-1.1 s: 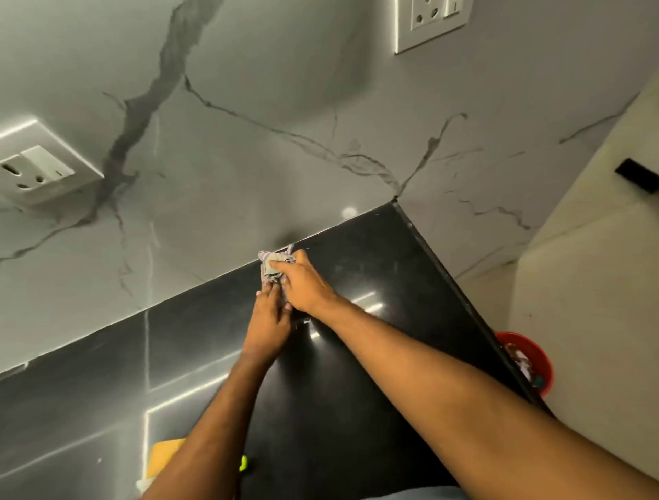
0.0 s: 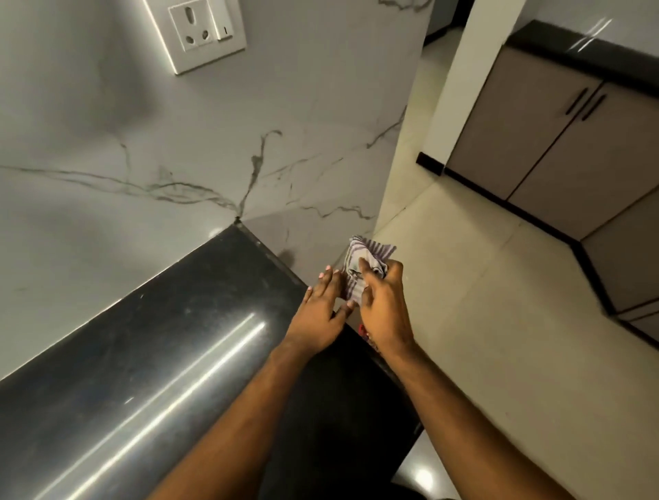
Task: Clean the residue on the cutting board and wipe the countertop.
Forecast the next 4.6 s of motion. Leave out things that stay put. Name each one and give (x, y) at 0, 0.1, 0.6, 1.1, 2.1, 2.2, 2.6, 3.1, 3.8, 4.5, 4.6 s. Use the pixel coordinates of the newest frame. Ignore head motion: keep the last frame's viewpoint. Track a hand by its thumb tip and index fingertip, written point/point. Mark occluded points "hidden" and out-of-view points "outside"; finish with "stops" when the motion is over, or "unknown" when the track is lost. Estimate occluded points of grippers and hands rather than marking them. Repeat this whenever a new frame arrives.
checkered cloth: (366, 264) (365, 279) (358, 312) (310, 354) (260, 371) (265, 365) (252, 369) (254, 344) (209, 259) (205, 250) (205, 251)
left hand: (349, 299)/(337, 268) (339, 299)/(325, 271) (326, 328)/(319, 314) (293, 375)/(291, 369) (254, 424)/(253, 412) (252, 405)/(249, 395) (242, 369)/(230, 370) (239, 397)/(221, 364) (225, 306)/(198, 282) (183, 323)/(151, 302) (177, 349)/(145, 329)
right hand: (360, 279)/(362, 260) (373, 296)/(367, 268) (366, 332)/(358, 300) (283, 432)/(270, 416) (287, 415)/(268, 393) (279, 395)/(267, 377) (264, 379)/(249, 359) (274, 386)/(243, 360) (233, 279)/(200, 260) (193, 300)/(180, 259) (180, 323)/(168, 278)

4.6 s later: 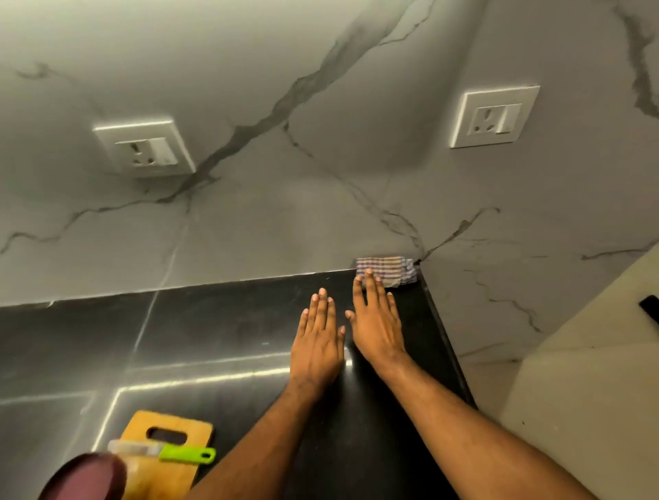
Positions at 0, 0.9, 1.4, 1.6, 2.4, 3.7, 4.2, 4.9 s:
wooden cutting board: (163, 464) (163, 464) outside (181, 480) (324, 435) (348, 464) (348, 464) (361, 465)
green-handled knife: (163, 452) (163, 452) (175, 458) (205, 445) (367, 432) hidden (412, 479) (379, 424)
jar with maroon lid: (88, 479) (88, 479) (103, 483) (138, 457) (323, 397) (344, 364) (349, 357) (348, 358)
left hand: (340, 327)/(327, 301) outside/(154, 477) outside outside outside/(327, 454) (336, 396)/(326, 358) (335, 405)/(325, 353) (351, 447)/(321, 402)
right hand: (349, 311)/(361, 276) (187, 448)/(189, 412) (196, 450)/(187, 437) (230, 446)/(222, 433) (376, 461)/(385, 429) (345, 396)/(371, 345) (342, 388)/(380, 334) (399, 462)/(382, 422)

